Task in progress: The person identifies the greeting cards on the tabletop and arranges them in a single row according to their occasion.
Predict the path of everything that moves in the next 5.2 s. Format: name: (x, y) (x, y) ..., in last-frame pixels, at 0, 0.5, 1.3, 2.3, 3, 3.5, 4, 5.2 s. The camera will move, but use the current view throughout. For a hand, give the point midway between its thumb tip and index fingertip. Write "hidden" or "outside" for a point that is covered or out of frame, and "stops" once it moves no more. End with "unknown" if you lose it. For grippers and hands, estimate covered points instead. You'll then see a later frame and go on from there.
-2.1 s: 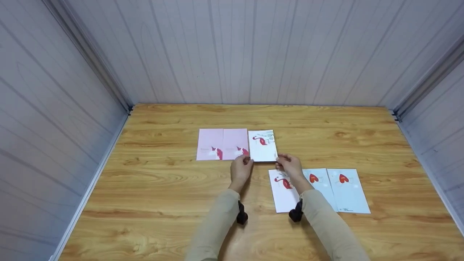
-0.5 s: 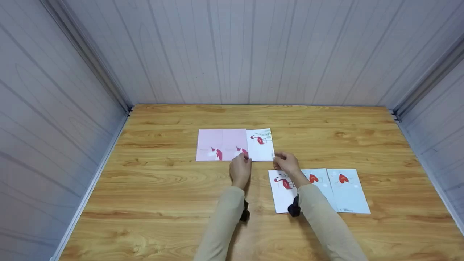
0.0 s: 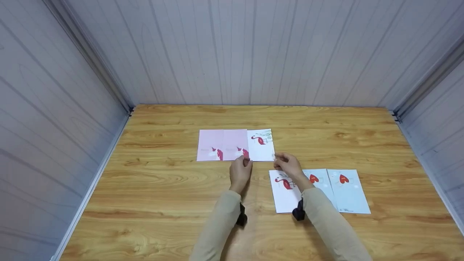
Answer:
white flamingo greeting card: (287, 191) (287, 191) (287, 191) (287, 191) (287, 191) (287, 189) (286, 178) (287, 165)
left hand: (249, 160) (261, 169) (270, 174) (269, 175) (269, 175) (268, 176) stops
right hand: (273, 156) (277, 157) (283, 159) (295, 167) (295, 169) (295, 166) (299, 159) (302, 149)

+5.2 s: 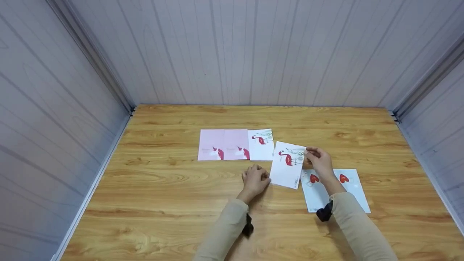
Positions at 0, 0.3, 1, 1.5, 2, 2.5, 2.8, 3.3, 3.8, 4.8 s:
white flamingo greeting card: (288, 165) (288, 162) (284, 147) (290, 146) (289, 146) stops
left hand: (267, 177) (267, 175) (268, 162) (275, 158) (277, 158) (276, 157) (275, 157) (275, 156) (274, 157) (279, 165)
right hand: (302, 149) (300, 153) (296, 161) (302, 155) (302, 155) (300, 154) (299, 154) (299, 154) (299, 155) (305, 155)

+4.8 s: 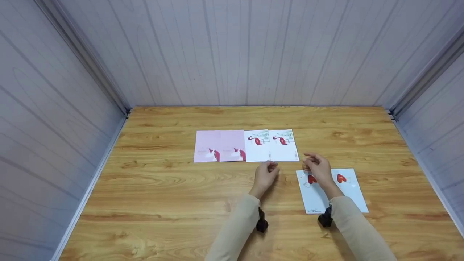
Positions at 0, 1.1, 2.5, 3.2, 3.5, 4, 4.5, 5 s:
blue heart greeting card: (314, 191) (314, 191) (316, 190) (315, 184) (315, 180) (315, 179) (313, 172) (310, 167)
left hand: (276, 165) (299, 184) (299, 185) (297, 191) (296, 193) (296, 193) (296, 189) (294, 184)
right hand: (302, 155) (324, 168) (325, 168) (326, 163) (329, 161) (330, 160) (325, 163) (320, 173)

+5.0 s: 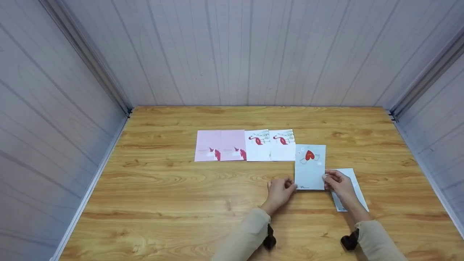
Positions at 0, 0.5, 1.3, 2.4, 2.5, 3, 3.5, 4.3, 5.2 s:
blue heart greeting card: (310, 167) (309, 160) (311, 149) (310, 144) stops
left hand: (294, 183) (294, 177) (296, 162) (303, 159) (302, 159) (301, 159) (301, 159) (304, 169) (325, 192)
right hand: (320, 173) (320, 175) (325, 160) (325, 154) (325, 154) (322, 155) (322, 155) (338, 158) (351, 169)

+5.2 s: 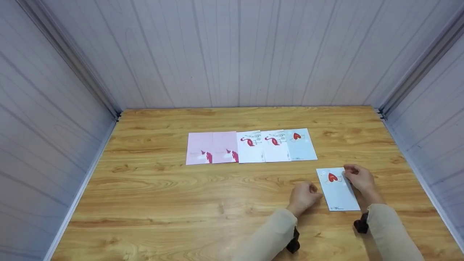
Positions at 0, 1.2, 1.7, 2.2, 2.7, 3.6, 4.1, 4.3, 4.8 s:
blue heart greeting card: (337, 188) (338, 190) (337, 186) (337, 181) (336, 174) (333, 157) (336, 146) (335, 142) (333, 135)
left hand: (317, 192) (324, 199) (323, 195) (320, 197) (318, 193) (320, 177) (319, 169) (320, 165) (321, 158)
right hand: (343, 168) (342, 168) (347, 167) (350, 163) (350, 157) (345, 171) (348, 162) (348, 159) (346, 152)

